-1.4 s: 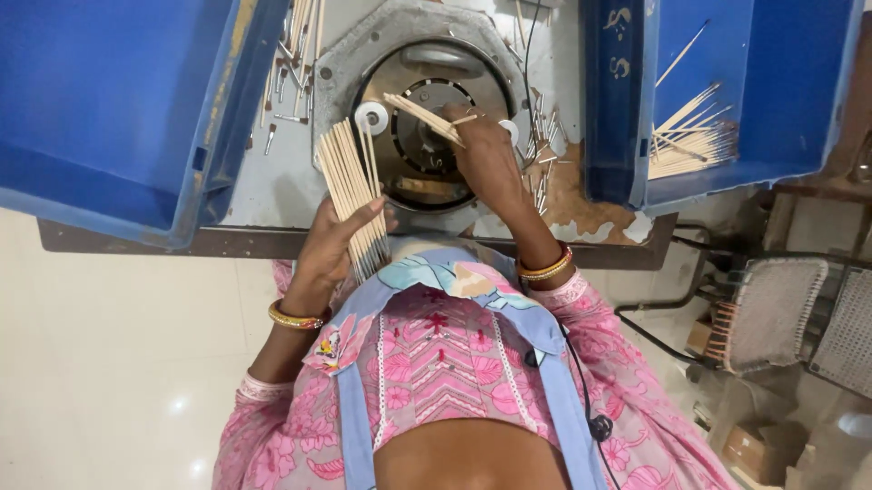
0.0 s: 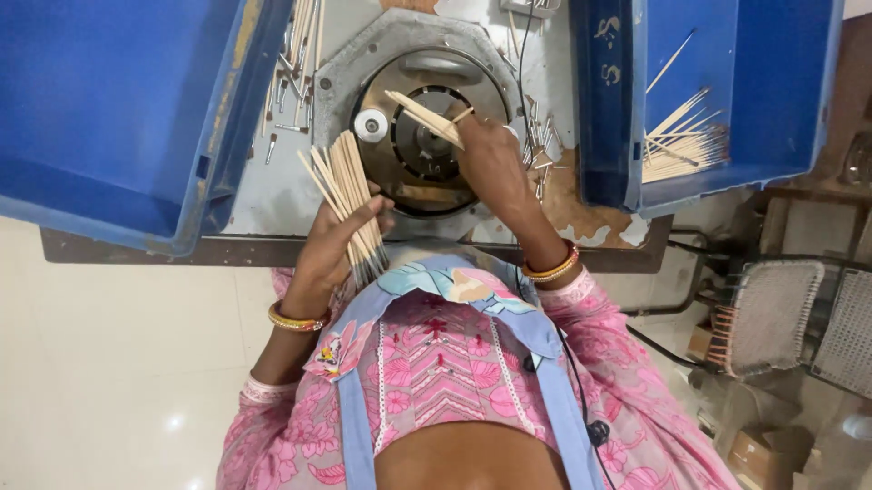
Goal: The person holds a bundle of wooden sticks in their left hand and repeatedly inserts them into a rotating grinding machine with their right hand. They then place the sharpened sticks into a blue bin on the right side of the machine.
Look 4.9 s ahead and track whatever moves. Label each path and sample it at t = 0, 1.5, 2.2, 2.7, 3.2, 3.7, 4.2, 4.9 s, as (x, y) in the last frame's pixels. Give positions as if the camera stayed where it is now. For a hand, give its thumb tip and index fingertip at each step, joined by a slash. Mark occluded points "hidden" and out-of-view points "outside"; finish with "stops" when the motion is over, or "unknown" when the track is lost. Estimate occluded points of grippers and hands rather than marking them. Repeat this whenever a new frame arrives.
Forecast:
bundle of wooden-handled brushes: (350, 201) (361, 191) (344, 200) (354, 186) (342, 196) (356, 202) (357, 184) (351, 190)
bundle of wooden-handled brushes: (436, 122) (438, 148) (432, 130) (486, 140) (441, 127) (437, 122) (425, 155) (442, 128)
left hand: (370, 201)/(368, 185) (391, 217)/(389, 202) (361, 203)/(361, 189) (379, 201)/(376, 184) (368, 208)/(363, 193) (370, 203)/(366, 183) (386, 211)/(381, 192) (377, 208)/(373, 190)
right hand: (463, 139)/(460, 117) (433, 189)/(434, 163) (453, 140)/(449, 118) (464, 167)/(459, 152) (447, 140)/(447, 126) (470, 137)/(461, 113) (431, 177)/(424, 157) (450, 145)/(449, 119)

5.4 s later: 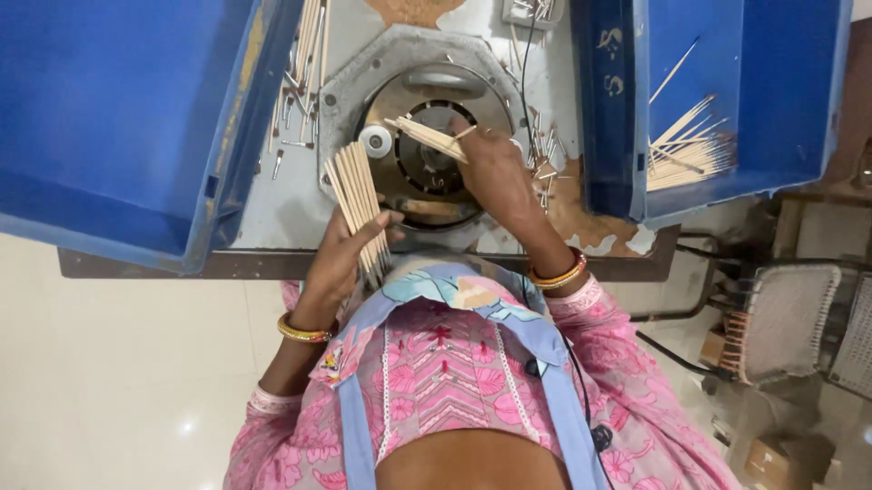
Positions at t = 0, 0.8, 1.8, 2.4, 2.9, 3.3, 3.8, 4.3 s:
bundle of wooden-handled brushes: (360, 207) (355, 197) (360, 205) (365, 201) (370, 195) (376, 185) (384, 187) (353, 187)
bundle of wooden-handled brushes: (437, 140) (447, 134) (433, 135) (446, 169) (433, 138) (473, 144) (470, 157) (467, 183)
left hand: (379, 211)/(371, 189) (378, 209)/(374, 193) (378, 215)/(380, 201) (387, 218)/(386, 204) (393, 223)/(387, 199) (404, 207)/(404, 189) (419, 214)/(408, 191) (387, 204)/(366, 173)
right hand: (472, 154)/(459, 118) (473, 149)/(474, 128) (463, 150)/(456, 123) (446, 188)/(445, 169) (461, 152)/(457, 123) (441, 158)/(452, 166) (439, 162)/(449, 167) (449, 201)/(440, 200)

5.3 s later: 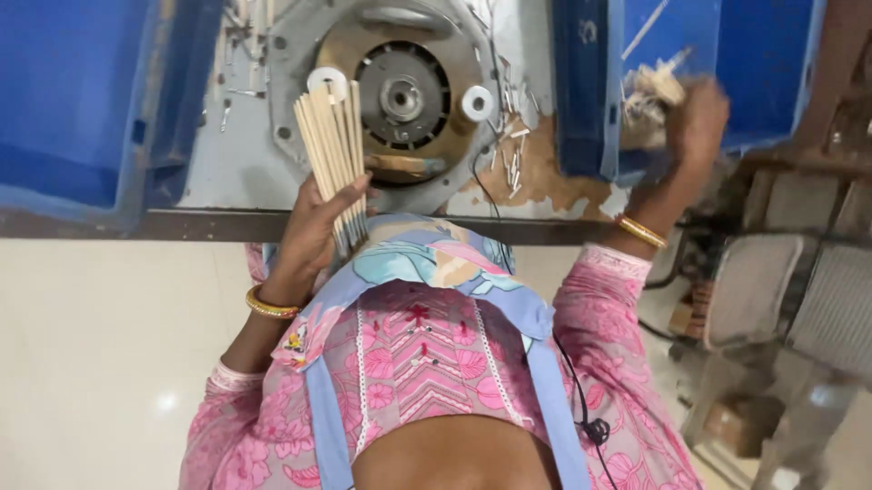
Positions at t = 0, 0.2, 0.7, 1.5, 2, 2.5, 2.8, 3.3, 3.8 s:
bundle of wooden-handled brushes: (335, 161) (321, 171) (272, 173) (289, 187) (293, 197) (310, 184) (299, 192) (317, 186) (295, 187)
bundle of wooden-handled brushes: (657, 87) (654, 118) hidden hidden hidden hidden hidden hidden hidden
bundle of wooden-handled brushes: hidden hidden (436, 65) (352, 112) (371, 92) (363, 132) (365, 89) (341, 154) (355, 100)
left hand: (358, 183)/(357, 167) (352, 192)/(352, 178) (310, 197)/(303, 182) (331, 214)/(330, 199) (319, 208)/(321, 190) (330, 207)/(325, 189) (320, 205)/(322, 187) (340, 212)/(326, 183) (328, 202)/(324, 192)
right hand: (673, 106)/(679, 101) (641, 114)/(645, 101) (446, 71)/(440, 81) (364, 143)/(367, 130) (392, 106)/(391, 90) (387, 153)/(387, 142) (395, 102)/(387, 82) (378, 170)/(369, 148) (390, 100)/(374, 76)

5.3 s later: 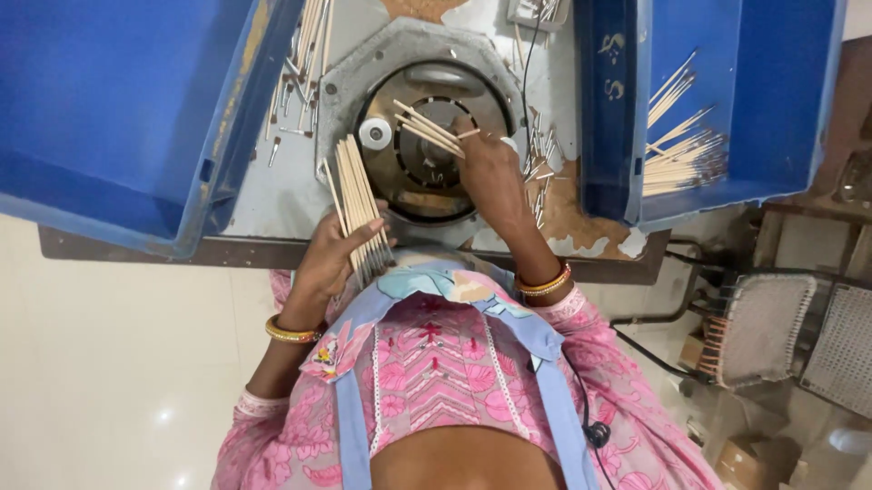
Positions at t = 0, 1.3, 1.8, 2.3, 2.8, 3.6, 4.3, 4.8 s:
bundle of wooden-handled brushes: (358, 207) (379, 196) (351, 212) (349, 201) (355, 198) (339, 198) (344, 204) (342, 190)
bundle of wooden-handled brushes: (435, 132) (410, 186) (429, 144) (441, 127) (438, 147) (441, 143) (432, 142) (463, 126)
left hand: (378, 224)/(380, 207) (391, 226)/(384, 207) (373, 223)/(370, 206) (373, 216)/(366, 192) (380, 219)/(377, 206) (373, 222)/(370, 205) (370, 220)/(366, 204) (371, 211)/(363, 186)
right hand: (465, 150)/(459, 127) (435, 201)/(432, 180) (458, 158)/(447, 128) (474, 156)/(471, 134) (436, 186)/(424, 158) (444, 163)/(433, 144) (458, 153)/(453, 133) (480, 165)/(473, 148)

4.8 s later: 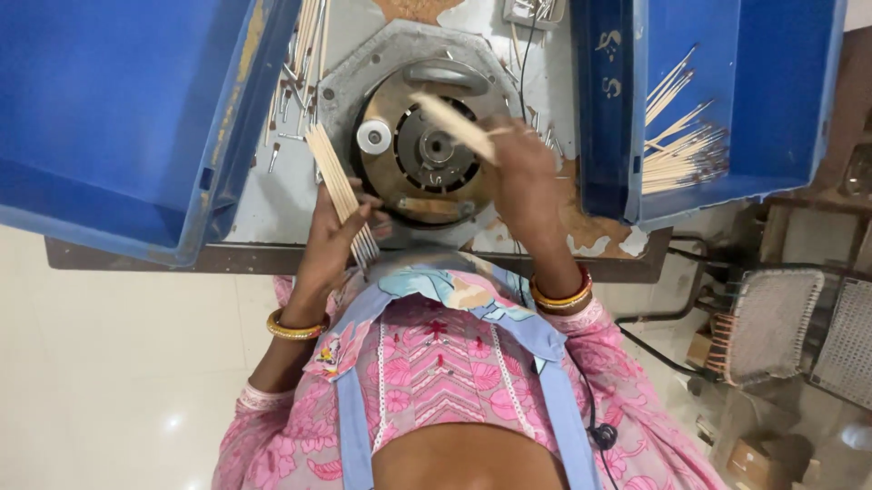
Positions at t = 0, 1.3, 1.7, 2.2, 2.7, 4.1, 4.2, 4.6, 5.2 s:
bundle of wooden-handled brushes: (342, 193) (350, 192) (352, 192) (351, 200) (356, 202) (386, 208) (355, 190) (364, 207) (358, 199)
bundle of wooden-handled brushes: (459, 128) (438, 138) (458, 124) (441, 144) (427, 143) (399, 208) (459, 160) (429, 151) (431, 146)
left hand: (370, 213)/(362, 189) (375, 222)/(371, 204) (377, 217)/(369, 191) (377, 223)/(373, 199) (370, 214)/(366, 192) (390, 232)/(398, 215) (375, 214)/(381, 200) (373, 227)/(381, 212) (373, 215)/(378, 201)
right hand: (477, 166)/(470, 150) (451, 158)/(448, 129) (473, 158)/(465, 141) (442, 167)/(436, 149) (461, 155)/(456, 131) (428, 217)/(426, 195) (457, 177)/(456, 155) (451, 158)/(447, 138) (468, 160)/(458, 134)

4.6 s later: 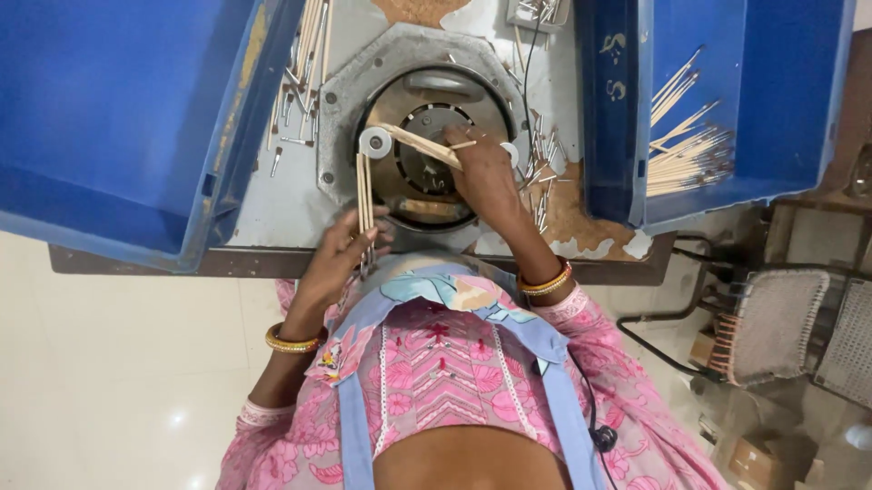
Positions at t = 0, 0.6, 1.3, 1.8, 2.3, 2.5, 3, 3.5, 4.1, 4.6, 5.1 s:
bundle of wooden-handled brushes: (431, 148) (433, 143) (502, 146) (443, 148) (438, 141) (427, 139) (437, 180) (436, 227) (430, 200) (427, 193) (438, 196)
left hand: (375, 225)/(382, 209) (374, 213)/(380, 198) (385, 219)/(390, 208) (382, 217)/(374, 193) (389, 217)/(385, 199) (383, 218)/(379, 202) (412, 248)/(423, 231) (412, 232)/(435, 184) (440, 212)/(444, 192) (431, 226)/(445, 216) (433, 232)/(445, 221)
right hand: (453, 155)/(449, 134) (470, 157)/(460, 130) (465, 163)/(474, 151) (449, 162)/(445, 144) (472, 162)/(467, 131) (456, 157)/(450, 126) (426, 218)/(418, 199) (463, 231)/(446, 203) (435, 137)/(408, 132) (433, 207)/(431, 187) (438, 211)/(443, 192)

